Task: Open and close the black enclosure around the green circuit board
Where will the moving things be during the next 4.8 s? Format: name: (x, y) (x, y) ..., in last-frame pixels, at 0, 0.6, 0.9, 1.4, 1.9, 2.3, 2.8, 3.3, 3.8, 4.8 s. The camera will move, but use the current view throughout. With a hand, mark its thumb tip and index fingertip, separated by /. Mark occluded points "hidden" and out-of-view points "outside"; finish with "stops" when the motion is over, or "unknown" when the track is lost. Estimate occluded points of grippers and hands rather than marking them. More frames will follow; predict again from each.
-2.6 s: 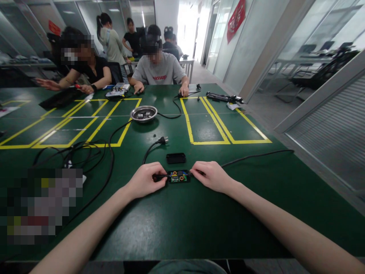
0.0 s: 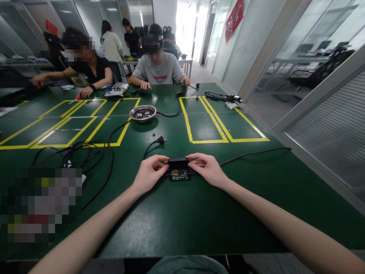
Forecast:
black enclosure lid: (178, 163) (179, 164) (179, 165) (179, 170) (180, 172) (179, 173) (182, 177) (182, 175) (181, 175) (178, 175)
left hand: (168, 167)/(169, 162) (169, 167)/(171, 164) (168, 167)/(171, 164) (173, 181)/(176, 166) (173, 182)/(177, 170) (173, 182)/(176, 172) (179, 184)/(178, 174) (177, 180)/(174, 176) (181, 182)/(178, 174) (181, 183)/(179, 168)
right hand: (188, 165)/(184, 160) (187, 164)/(186, 162) (187, 164)/(186, 162) (188, 172)/(187, 170) (191, 178)/(185, 173) (189, 178)/(183, 174) (186, 180)/(177, 173) (183, 180)/(181, 174) (183, 182)/(179, 173) (187, 179)/(178, 170)

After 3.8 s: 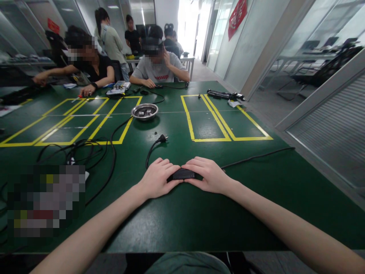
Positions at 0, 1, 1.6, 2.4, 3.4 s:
black enclosure lid: (183, 173) (180, 173) (183, 169) (182, 171) (253, 132)
black enclosure base: (183, 177) (180, 178) (183, 175) (182, 176) (251, 136)
left hand: (183, 180)/(180, 172) (183, 180)/(181, 166) (179, 176)/(179, 170) (181, 177)/(178, 171) (175, 177)/(182, 164)
right hand: (184, 180)/(181, 171) (189, 177)/(180, 168) (185, 177)/(183, 167) (184, 183)/(177, 167) (247, 136)/(254, 128)

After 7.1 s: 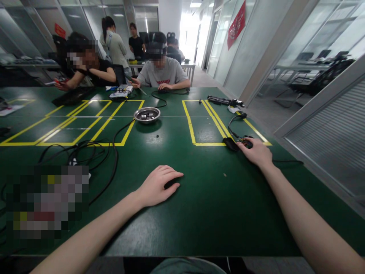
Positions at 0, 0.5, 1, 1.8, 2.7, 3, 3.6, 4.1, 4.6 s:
black enclosure lid: (249, 142) (188, 159) (180, 172) (180, 165) (182, 162) stops
black enclosure base: (230, 144) (190, 185) (186, 201) (182, 194) (183, 187) (186, 187) (186, 187) (183, 181) (184, 181)
green circuit board with power cord: (243, 142) (194, 172) (186, 181) (184, 179) (183, 174) (185, 175) (186, 184) (183, 178) (184, 178)
left hand: (179, 184)/(185, 178) (180, 183)/(185, 173) (176, 188)/(181, 175) (173, 180)/(175, 180) (174, 176)/(176, 175) (175, 175)/(176, 174) (172, 186)/(172, 187) (170, 179)/(170, 179) (171, 178)/(173, 181)
right hand: (234, 142)/(239, 140) (196, 180)/(186, 170) (191, 191)/(181, 177) (188, 185)/(180, 168) (189, 182)/(181, 167) (196, 176)/(187, 168) (199, 181)/(198, 183) (195, 177)/(193, 179) (194, 174)/(196, 181)

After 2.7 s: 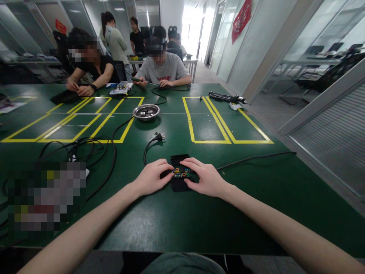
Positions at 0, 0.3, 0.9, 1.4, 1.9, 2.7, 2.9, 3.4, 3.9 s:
black enclosure base: (180, 185) (184, 184) (184, 184) (181, 178) stops
green circuit board with power cord: (181, 172) (182, 173) (183, 181) (181, 176) stops
left hand: (172, 173)/(173, 173) (172, 173)/(173, 172) (169, 183)/(170, 184) (168, 176)/(168, 177) (169, 176)/(171, 178) (170, 175)/(169, 180) (170, 175)/(169, 180) (169, 173)/(172, 173) (167, 166)/(170, 166)
right hand: (186, 179)/(179, 165) (193, 174)/(185, 166) (196, 178)/(196, 181) (193, 175)/(190, 177) (192, 172)/(193, 179) (190, 172)/(194, 178) (189, 172)/(195, 177) (190, 169)/(194, 174) (189, 165)/(188, 164)

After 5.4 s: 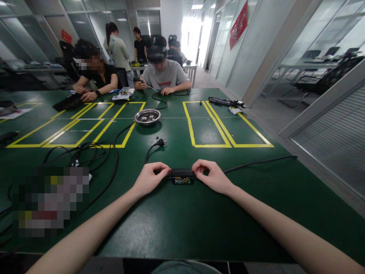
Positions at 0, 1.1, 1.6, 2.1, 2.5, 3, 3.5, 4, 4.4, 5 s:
black enclosure lid: (182, 173) (182, 176) (182, 175) (185, 180) (181, 181) (183, 178) (183, 178) (185, 179) (202, 154) (250, 140)
black enclosure base: (182, 182) (182, 182) (182, 181) (184, 184) (181, 186) (183, 184) (183, 183) (185, 185) (201, 158) (249, 144)
left hand: (169, 169)/(171, 173) (176, 185)/(175, 176) (177, 187)/(182, 172) (182, 186)/(184, 175) (185, 190)/(184, 174) (182, 181)/(182, 176) (182, 186)/(181, 179) (184, 187)/(179, 183) (175, 176)/(178, 164) (175, 181)/(180, 172)
right hand: (195, 172)/(193, 174) (189, 182)/(185, 176) (190, 184)/(187, 178) (185, 186)/(185, 180) (187, 186)/(184, 178) (188, 183)/(183, 175) (186, 186)/(184, 177) (186, 191)/(175, 178) (203, 160)/(197, 148) (244, 142)/(251, 139)

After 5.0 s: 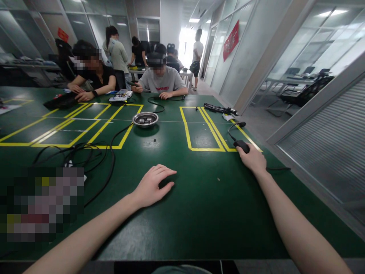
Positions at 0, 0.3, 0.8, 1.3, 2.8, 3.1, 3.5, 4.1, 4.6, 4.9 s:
black enclosure lid: (242, 145) (240, 145) (242, 145) (252, 145) hidden (201, 151) (175, 180) (176, 169) stops
black enclosure base: (241, 149) (239, 149) (241, 149) (243, 153) hidden (197, 166) (180, 209) (184, 201) (185, 193) (185, 193)
green circuit board with power cord: hidden hidden hidden (243, 151) hidden (205, 160) (185, 197) (181, 183) stops
left hand: (172, 183)/(177, 175) (172, 184)/(178, 176) (173, 184)/(179, 178) (173, 186)/(179, 179) (173, 187)/(177, 184) (174, 186)/(179, 181) (177, 196)/(174, 188) (171, 184)/(170, 183) (169, 181)/(173, 170) (170, 182)/(173, 174)
right hand: (236, 147)/(242, 144) (235, 147)/(239, 143) (238, 149)/(242, 144) (254, 142)/(251, 147) unknown

